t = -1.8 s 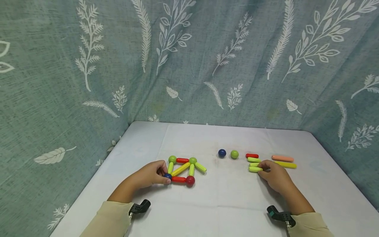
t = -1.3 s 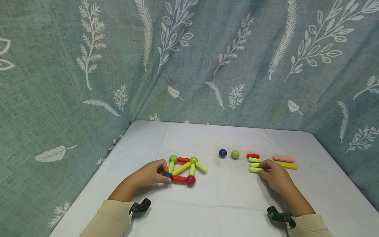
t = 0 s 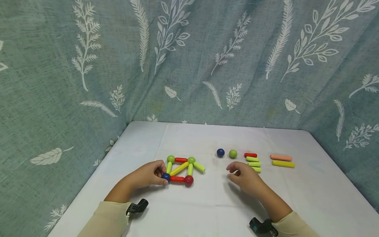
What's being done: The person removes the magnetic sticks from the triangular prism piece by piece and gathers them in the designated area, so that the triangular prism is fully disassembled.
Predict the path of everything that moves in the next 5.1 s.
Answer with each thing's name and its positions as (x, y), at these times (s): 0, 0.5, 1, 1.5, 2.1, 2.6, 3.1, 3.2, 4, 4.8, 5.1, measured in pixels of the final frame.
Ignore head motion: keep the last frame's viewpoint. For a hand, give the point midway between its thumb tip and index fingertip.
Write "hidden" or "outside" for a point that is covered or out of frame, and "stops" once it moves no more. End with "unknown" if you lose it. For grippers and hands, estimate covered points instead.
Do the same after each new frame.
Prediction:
right hand: (220, 173) (206, 175) (197, 170) (192, 169) (198, 162) (197, 164) (196, 166) (196, 166) (196, 168) (197, 167) (198, 165)

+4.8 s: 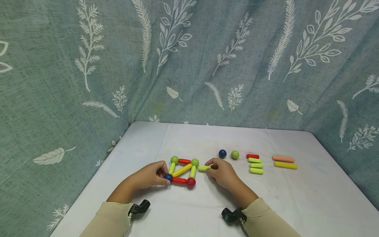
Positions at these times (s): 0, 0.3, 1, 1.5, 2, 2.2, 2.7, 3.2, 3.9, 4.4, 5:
short lime green magnetic stick: (204, 168) (205, 166) (227, 148) (244, 144) (250, 148) (249, 150) stops
right hand: (199, 168) (200, 165) (222, 146) (239, 144) (245, 147) (244, 148) (243, 150) (244, 151) (241, 146) (219, 148) (192, 169)

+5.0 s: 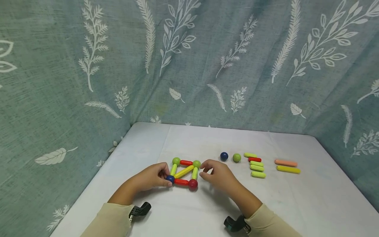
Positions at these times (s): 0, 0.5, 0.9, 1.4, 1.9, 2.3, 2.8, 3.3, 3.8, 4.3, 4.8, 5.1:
red magnetic ball: (193, 184) (193, 183) (196, 183) (197, 181) (198, 178) (198, 178) (200, 179) (202, 178) (209, 174) (219, 170) (225, 168) (229, 166)
short red magnetic stick: (182, 182) (182, 182) (184, 185) (186, 185) (189, 184) stops
left hand: (163, 180) (163, 180) (163, 175) (165, 167) (164, 171) stops
right hand: (193, 171) (182, 185) (184, 186) (185, 183) (189, 179) (188, 179) (189, 180) (190, 179) (199, 175) (209, 169) (217, 167) (221, 165)

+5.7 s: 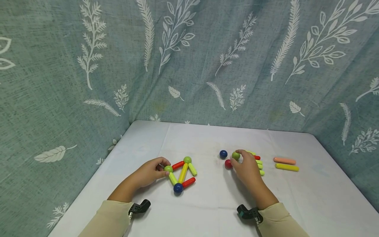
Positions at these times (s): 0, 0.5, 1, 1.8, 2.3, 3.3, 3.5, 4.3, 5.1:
short red magnetic stick: (189, 182) (189, 182) (189, 182) (189, 182) (189, 182) (191, 187) (196, 182) (196, 185) (196, 185)
right hand: (226, 155) (225, 157) (224, 156) (192, 178) (183, 186) (187, 187) (191, 182) stops

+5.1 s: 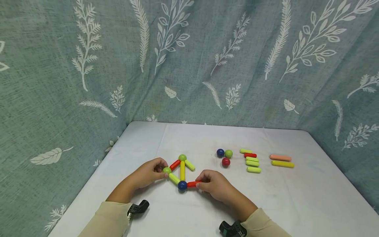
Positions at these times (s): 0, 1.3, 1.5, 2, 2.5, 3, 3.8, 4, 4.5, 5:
short red magnetic stick: (194, 184) (219, 172) (232, 168) (253, 170) (256, 173) stops
right hand: (189, 184) (214, 172) (226, 168) (247, 170) (251, 174) (251, 173) (201, 173) (193, 172) (186, 172) (193, 166)

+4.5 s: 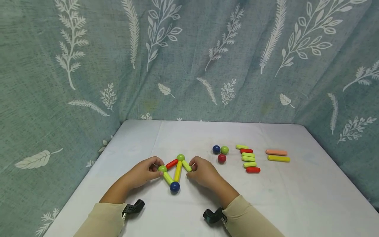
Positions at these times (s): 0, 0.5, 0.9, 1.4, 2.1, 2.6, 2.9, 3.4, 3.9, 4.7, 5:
short lime green magnetic stick: (187, 166) (191, 163) (192, 161) (193, 164) (193, 167) (195, 166) (202, 167) (224, 166) (244, 169) (257, 174) (256, 175)
right hand: (181, 171) (188, 164) (186, 162) (187, 164) (187, 166) (190, 167) (198, 166) (218, 167) (239, 169) (252, 175) (252, 175)

